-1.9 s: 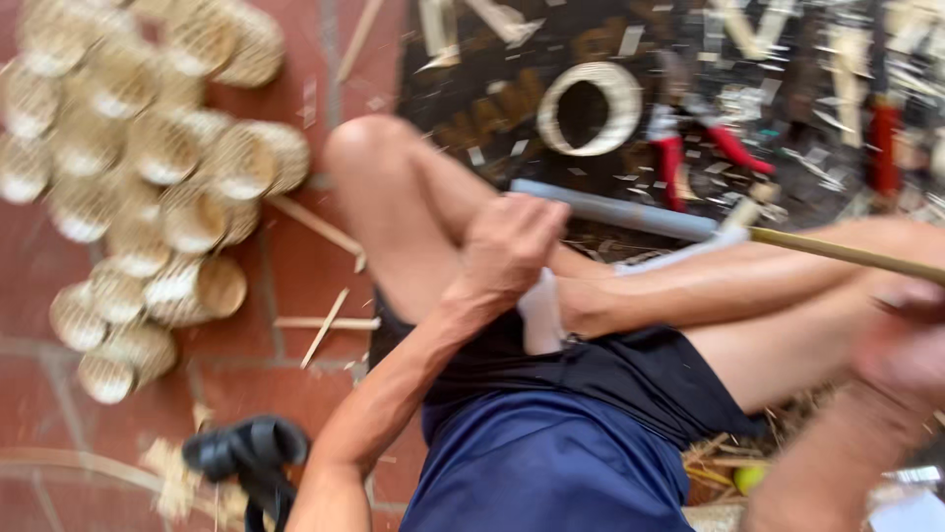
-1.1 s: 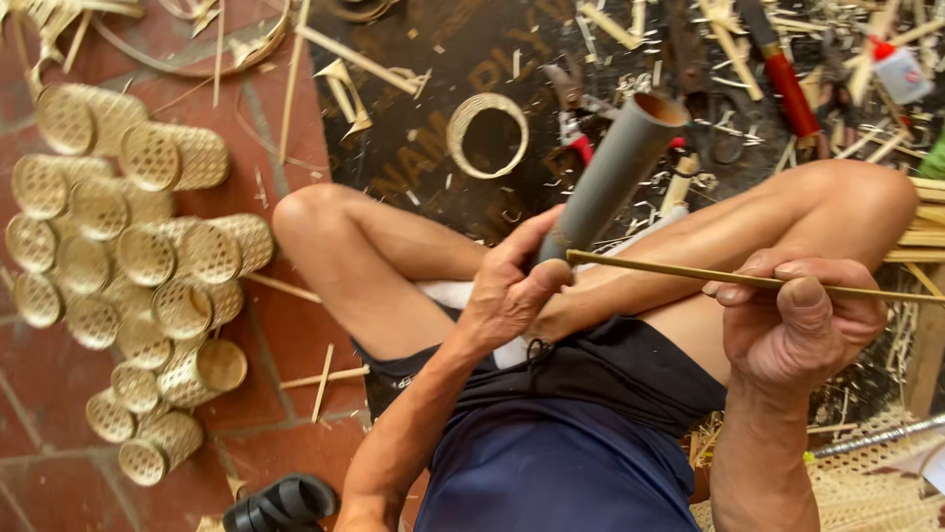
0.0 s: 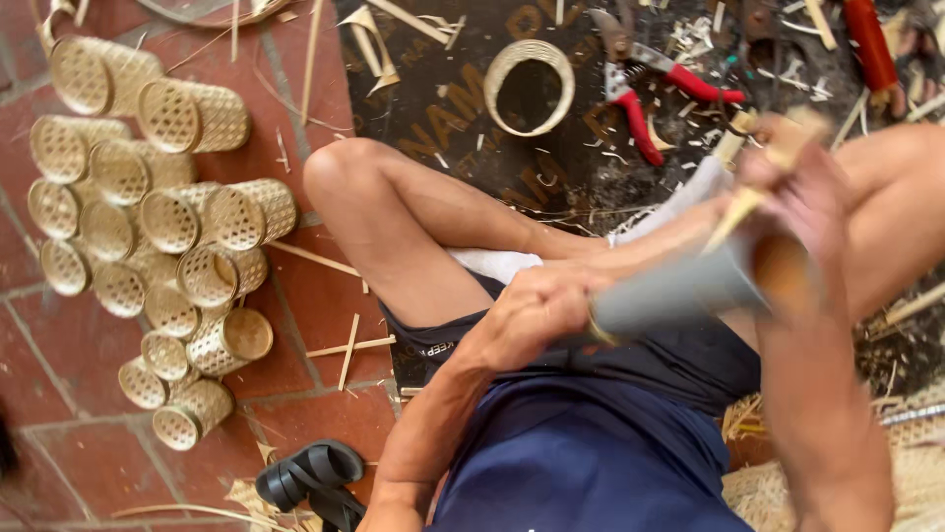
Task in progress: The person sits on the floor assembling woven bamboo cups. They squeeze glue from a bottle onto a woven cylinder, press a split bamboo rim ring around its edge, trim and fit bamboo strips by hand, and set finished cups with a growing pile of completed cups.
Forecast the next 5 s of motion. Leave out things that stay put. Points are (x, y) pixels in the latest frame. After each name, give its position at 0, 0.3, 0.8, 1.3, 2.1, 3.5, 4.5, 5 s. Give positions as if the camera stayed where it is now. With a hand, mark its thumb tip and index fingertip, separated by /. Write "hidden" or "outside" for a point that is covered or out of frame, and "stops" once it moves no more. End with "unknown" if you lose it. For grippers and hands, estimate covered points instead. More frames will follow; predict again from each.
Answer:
gray plastic pipe: (672, 293) (671, 195) (689, 341) (603, 203) (661, 321) (313, 287) stops
split bamboo rim strip: (731, 222) (574, 271) (636, 342) (622, 202) (627, 337) (528, 264) (430, 208) (415, 211)
red-handled pruning shears: (635, 74) (635, 74) (635, 74) (635, 74) (635, 74) (635, 74) (655, 227) (617, 281)
left hand: (597, 305)/(621, 321) (595, 258)/(598, 238) (617, 319)/(656, 322) (607, 236)/(604, 176) (615, 313)/(638, 362) (401, 263)/(405, 241) (521, 233)/(498, 225) (513, 238)/(492, 237)
right hand: (799, 140)/(767, 148) (573, 273)/(585, 245) (750, 265)/(721, 282) (644, 237)/(640, 212) (628, 341)/(641, 294) (523, 283)/(529, 270) (637, 225)/(638, 160) (614, 285)/(604, 236)

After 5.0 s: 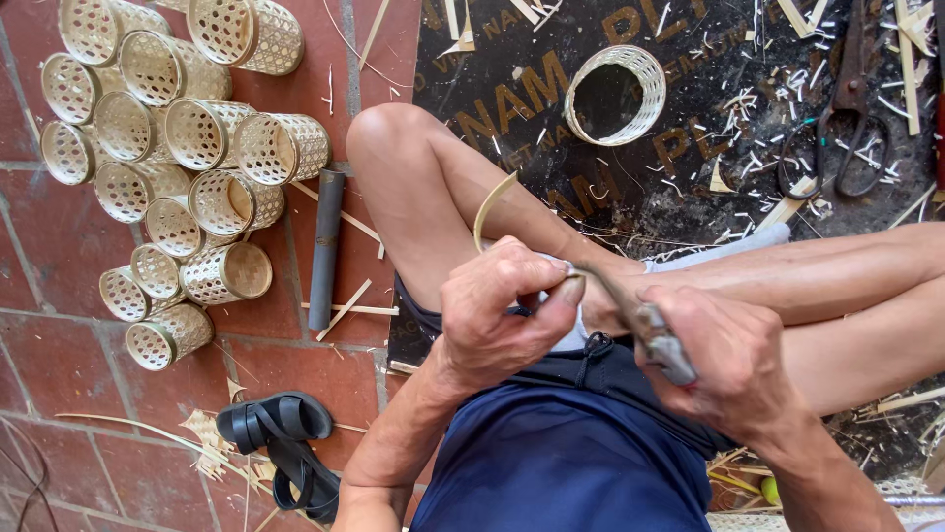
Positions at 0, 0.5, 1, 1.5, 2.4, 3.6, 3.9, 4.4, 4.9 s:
split bamboo rim strip: (481, 222) (515, 237) (653, 198) (714, 153) (618, 59) (617, 59) (616, 63) (614, 65) (613, 73)
red-handled pruning shears: (657, 337) (728, 104) (738, 112) stops
left hand: (573, 274)/(558, 271) (398, 290)/(419, 273) (481, 231)/(502, 221) (568, 292)/(583, 260) (593, 158)/(606, 138) (592, 166)/(606, 141) (591, 168)/(604, 144) (593, 163)/(596, 156) (586, 169)/(587, 165)
right hand: (646, 335)/(653, 288) (700, 142)/(750, 92) (871, 291)/(822, 256) outside/(904, 102) (652, 162)/(647, 144) (637, 160)/(645, 142) (621, 180)/(632, 158) (621, 161)/(621, 142) (623, 155)/(622, 154)

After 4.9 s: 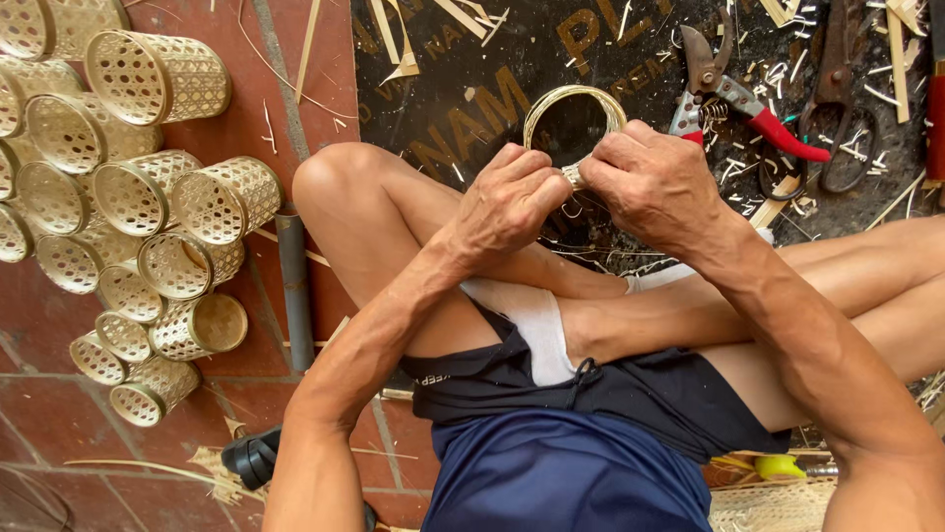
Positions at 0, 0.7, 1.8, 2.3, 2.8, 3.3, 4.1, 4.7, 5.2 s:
split bamboo rim strip: (574, 90) (576, 163) (554, 299) (549, 281) (554, 292) (566, 312) (558, 331) (559, 300) (537, 281)
woven bamboo cylinder: (574, 136) (575, 206) (553, 358) (549, 332) (553, 342) (566, 366) (551, 372) (543, 334) (530, 331)
left hand: (556, 196)/(557, 193) (544, 281)/(563, 249) (535, 396)/(560, 376) (530, 367)/(554, 350) (536, 387)/(559, 367) (536, 403)/(536, 389) (531, 426)/(544, 407) (543, 311)/(539, 285) (502, 306)/(510, 280)
right hand: (594, 175)/(592, 175) (620, 255)/(611, 245) (602, 380)/(608, 370) (581, 367)/(599, 347) (589, 389)/(592, 373) (594, 412)/(592, 399) (634, 387)/(634, 353) (575, 306)/(596, 310) (569, 306)/(577, 282)

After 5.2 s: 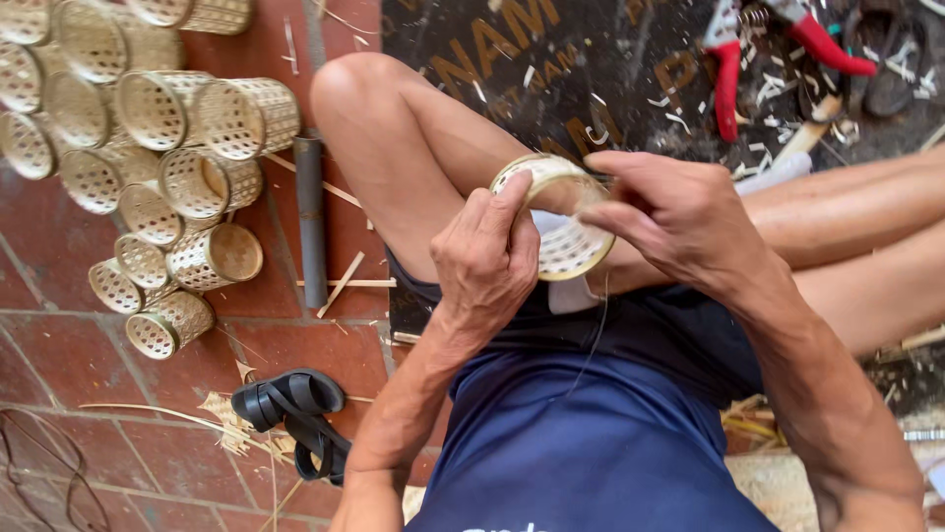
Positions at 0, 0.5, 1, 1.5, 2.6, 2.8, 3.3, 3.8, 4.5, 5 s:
split bamboo rim strip: (561, 177) (601, 182) (571, 162) (566, 167) (579, 160) (586, 142) (596, 140) (664, 175) hidden hidden
woven bamboo cylinder: (552, 217) (590, 212) (571, 202) (569, 195) (580, 195) (582, 185) (589, 186) (610, 164) (603, 67) (605, 79)
left hand: (522, 209)/(533, 169) (604, 199)/(567, 204) (550, 196)/(543, 157) (530, 223)/(524, 187) (538, 195)/(537, 170) (551, 178)/(560, 138) (568, 151)/(565, 143) (531, 196)/(555, 176) (567, 62)/(552, 7) (575, 41)/(575, 35)
right hand: (594, 208)/(604, 179) (617, 195)/(641, 195) (627, 196)/(625, 173) (617, 212)/(626, 195) (619, 194)/(628, 175) (615, 165)/(621, 137) (615, 158)/(628, 153) (681, 146)/(683, 127) (637, 73)/(652, 52) (623, 40)/(647, 39)

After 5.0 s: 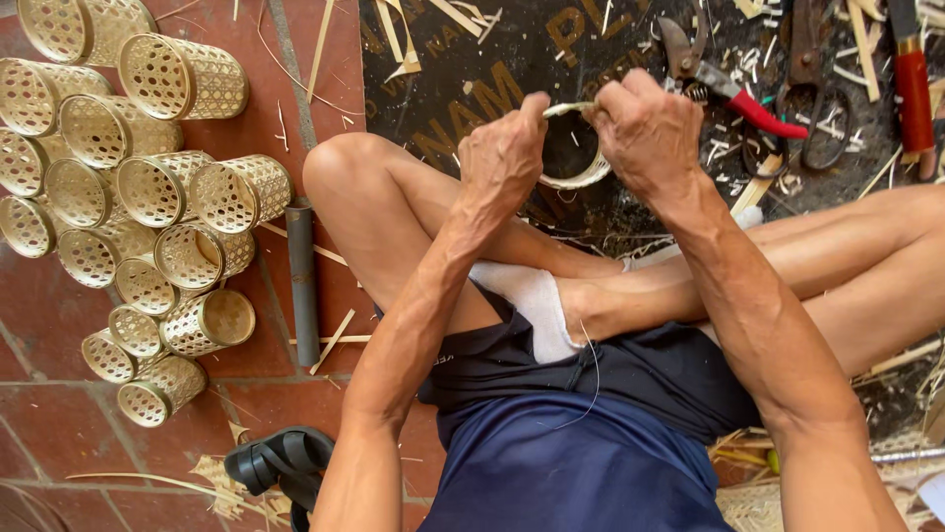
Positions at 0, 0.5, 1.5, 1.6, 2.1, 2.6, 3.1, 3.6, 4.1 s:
woven bamboo cylinder: (570, 145) (574, 147) (566, 149) (569, 152) (576, 156) (584, 157) (610, 152) (579, 147) (579, 146)
left hand: (540, 114)/(540, 108) (556, 130)/(562, 109) (552, 112)/(554, 101) (553, 113)/(552, 103) (556, 117)/(555, 109) (557, 124)/(553, 119) (583, 223)/(564, 184) (547, 147)/(541, 135) (541, 160)/(535, 123)
right hand: (583, 112)/(603, 111) (580, 114)/(581, 97) (575, 110)/(581, 106) (581, 112)/(584, 103) (604, 153)/(613, 142) (584, 185)/(608, 151) (634, 206)/(677, 153) (608, 162)/(614, 128) (617, 142)/(620, 137)

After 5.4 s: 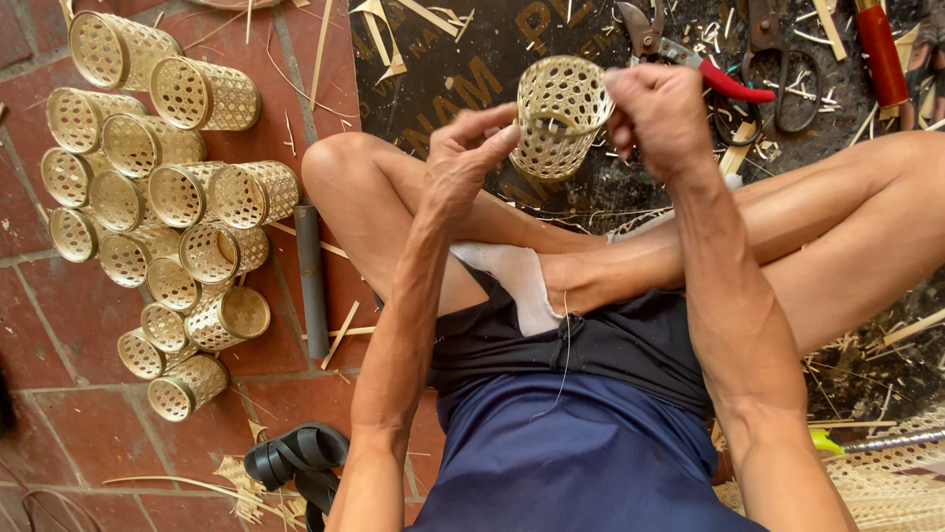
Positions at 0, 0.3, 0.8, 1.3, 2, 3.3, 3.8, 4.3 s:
woven bamboo cylinder: (561, 117) (555, 106) (538, 59) (528, 53) (520, 60) (481, 82) stops
left hand: (513, 133)/(514, 106) (530, 130)/(510, 67) (528, 96)/(499, 22) (485, 77)/(485, 71) (488, 87)/(485, 85) (408, 161)/(412, 146) (412, 166)/(415, 152) (413, 166)/(417, 154)
right hand: (608, 73)/(603, 95) (629, 51)/(615, 77) (594, 48)/(580, 32) (603, 50)/(594, 47) (557, 53)/(567, 63) outside outside outside

